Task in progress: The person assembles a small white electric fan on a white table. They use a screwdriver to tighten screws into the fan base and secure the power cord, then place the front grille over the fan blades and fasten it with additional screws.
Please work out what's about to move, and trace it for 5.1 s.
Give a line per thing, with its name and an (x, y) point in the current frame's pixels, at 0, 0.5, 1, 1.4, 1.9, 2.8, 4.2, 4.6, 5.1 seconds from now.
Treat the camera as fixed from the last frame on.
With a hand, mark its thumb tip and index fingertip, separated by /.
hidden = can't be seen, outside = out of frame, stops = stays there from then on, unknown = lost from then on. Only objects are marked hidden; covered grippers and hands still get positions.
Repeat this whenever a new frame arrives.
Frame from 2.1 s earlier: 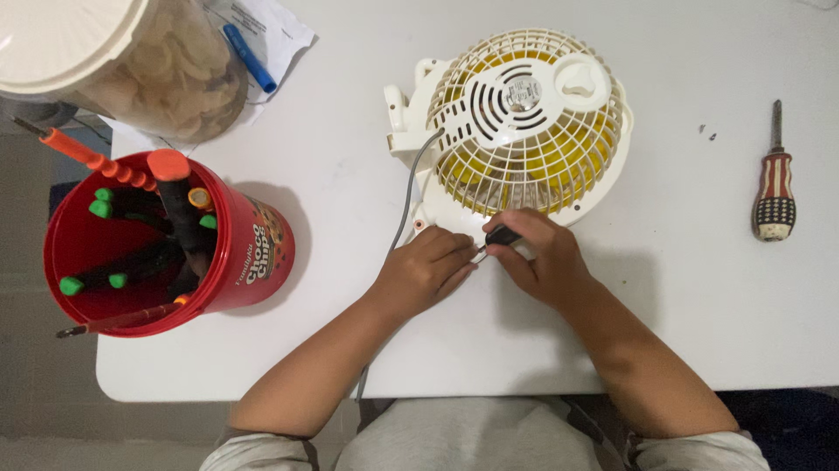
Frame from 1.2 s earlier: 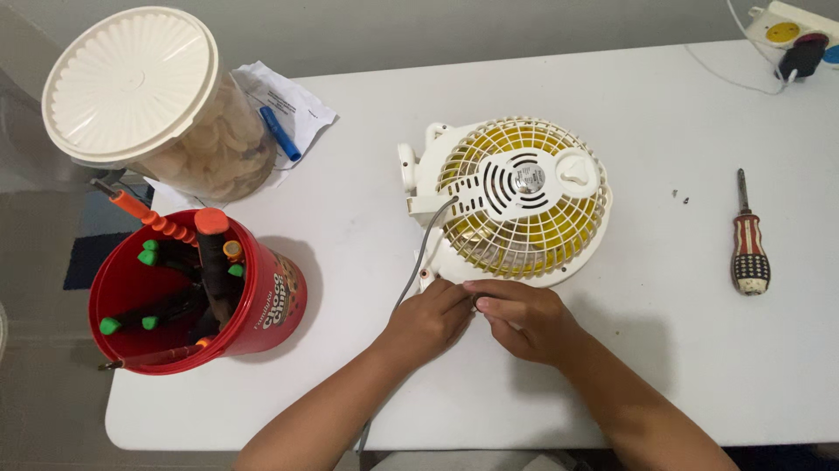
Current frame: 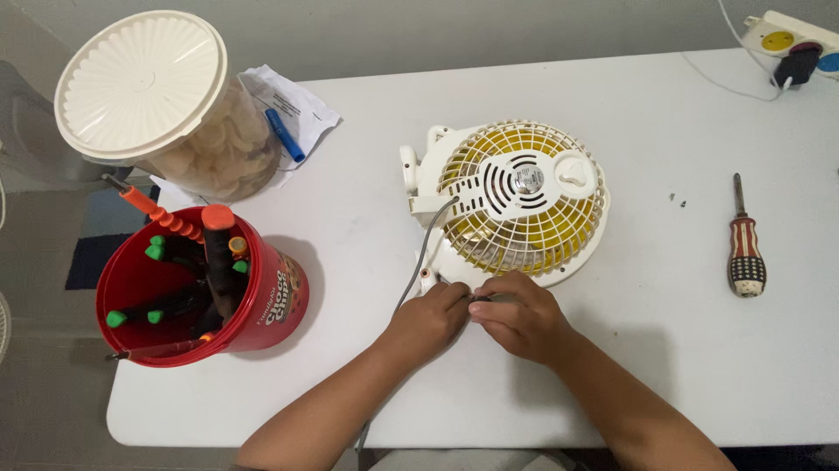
right hand: (476, 315)/(477, 306) (475, 311)/(484, 298) (474, 310)/(482, 298) (480, 306)/(484, 295) (476, 311)/(489, 295) (482, 306)/(488, 298) stops

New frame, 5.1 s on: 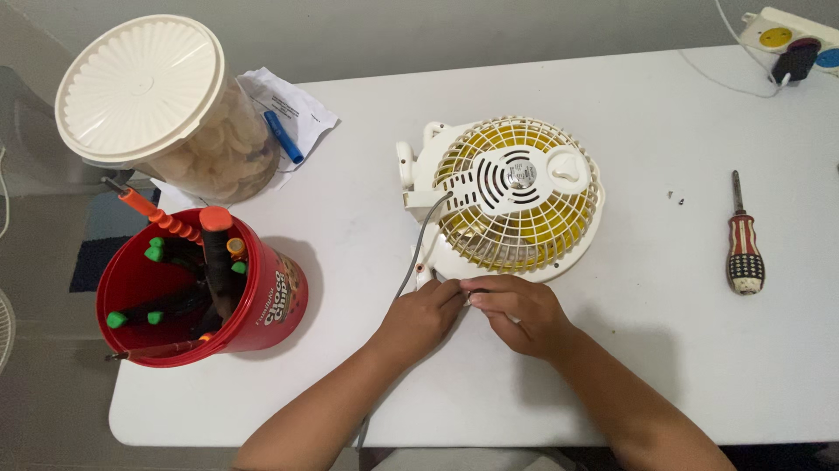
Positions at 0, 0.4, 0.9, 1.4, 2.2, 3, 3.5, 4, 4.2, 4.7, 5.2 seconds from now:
left hand: (456, 308)/(459, 300) (455, 308)/(460, 299) (456, 307)/(458, 299) (455, 306)/(459, 298) (455, 307)/(459, 299) (457, 308)/(458, 301) (458, 312)/(459, 305) (403, 279)/(404, 221) (417, 298)/(417, 224) (441, 303)/(424, 247) (439, 299)/(423, 245)

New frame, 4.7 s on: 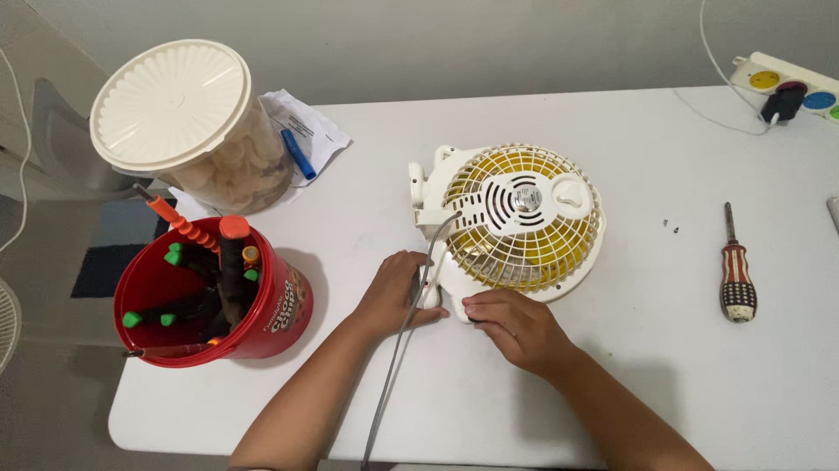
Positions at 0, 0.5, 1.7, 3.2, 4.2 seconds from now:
left hand: (445, 319)/(430, 264) (443, 315)/(429, 261) (442, 321)/(428, 264) (442, 309)/(425, 258) (442, 302)/(422, 253)
right hand: (480, 324)/(476, 313) (484, 329)/(490, 317) (475, 329)/(489, 312) (488, 319)/(494, 303) (484, 330)/(479, 318)

